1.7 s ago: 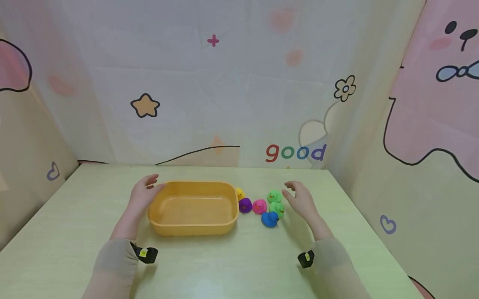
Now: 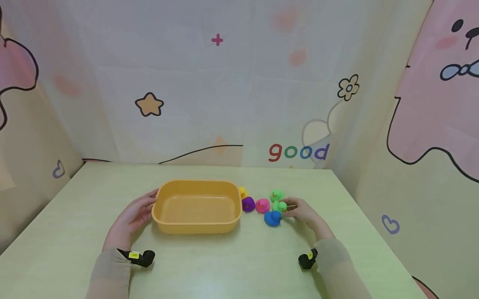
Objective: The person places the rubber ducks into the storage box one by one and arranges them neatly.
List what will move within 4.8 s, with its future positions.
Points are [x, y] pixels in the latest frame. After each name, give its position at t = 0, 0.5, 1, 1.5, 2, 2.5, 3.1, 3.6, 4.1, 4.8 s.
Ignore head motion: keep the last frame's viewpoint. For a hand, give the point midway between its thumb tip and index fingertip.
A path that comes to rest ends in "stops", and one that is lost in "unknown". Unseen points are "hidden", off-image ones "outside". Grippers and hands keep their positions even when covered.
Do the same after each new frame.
green rubber duck: [279, 208] [283, 202] [285, 197] [267, 184] [224, 179] [186, 187] [176, 196] [171, 202] stops
right hand: [280, 204] [284, 197] [283, 193] [267, 181] [228, 177] [191, 184] [182, 192] [177, 198] [181, 200] [209, 178]

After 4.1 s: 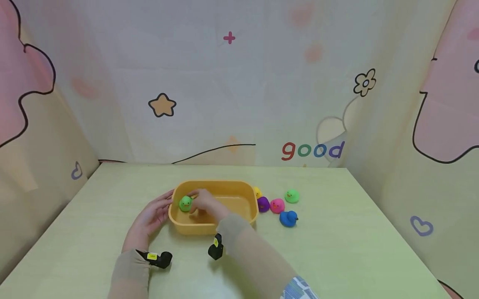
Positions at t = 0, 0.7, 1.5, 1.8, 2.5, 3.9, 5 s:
green rubber duck: [292, 196] [292, 196] [292, 196] [292, 196] [292, 196] [288, 182] [246, 171]
right hand: [195, 200] [223, 178] [284, 176] [290, 182] [290, 191] [287, 180] [247, 170]

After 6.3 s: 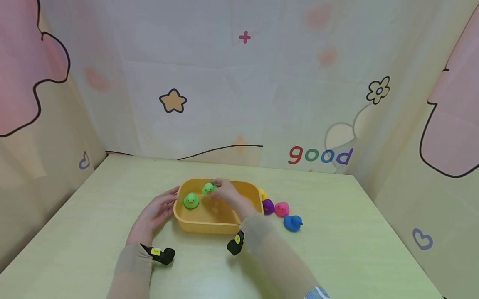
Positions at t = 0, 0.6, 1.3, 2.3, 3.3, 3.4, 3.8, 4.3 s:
green rubber duck: [209, 189] [208, 197] stops
right hand: [213, 187] [212, 193] [213, 195] [236, 184] [286, 200] [288, 202] [291, 209] [292, 215]

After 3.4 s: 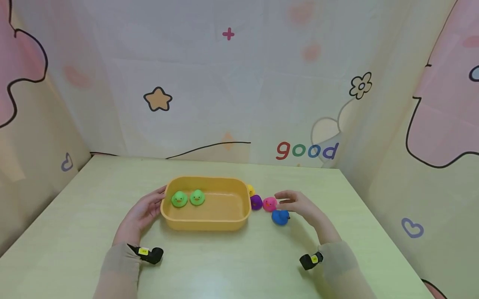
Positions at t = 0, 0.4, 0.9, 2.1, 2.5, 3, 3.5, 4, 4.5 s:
blue rubber duck: [281, 217] [281, 217] [281, 217] [287, 208] [287, 209] [287, 210] [287, 210] [287, 210] [291, 201]
right hand: [276, 197] [279, 204] [280, 210] [285, 203] [286, 205] [288, 202] [287, 206] [285, 205] [289, 197]

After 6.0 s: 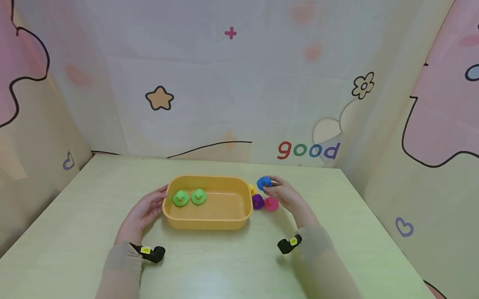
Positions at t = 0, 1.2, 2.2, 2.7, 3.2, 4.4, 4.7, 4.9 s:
blue rubber duck: [264, 184] [219, 189] [216, 196] stops
right hand: [266, 180] [222, 186] [220, 192] [221, 191] [243, 176] [271, 198] stops

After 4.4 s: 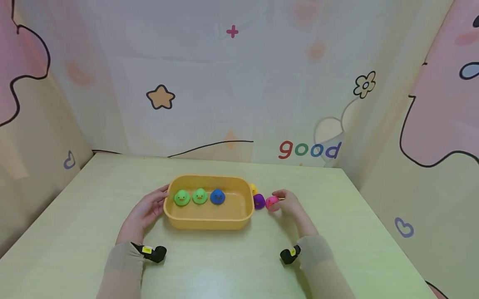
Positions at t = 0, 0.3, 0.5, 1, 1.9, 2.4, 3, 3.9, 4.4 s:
pink rubber duck: [272, 203] [273, 202] [273, 202] [277, 198] [285, 196] [279, 192] [254, 182] [200, 188] [185, 199]
right hand: [272, 198] [271, 199] [271, 199] [276, 194] [282, 191] [278, 188] [255, 178] [203, 186] [190, 196]

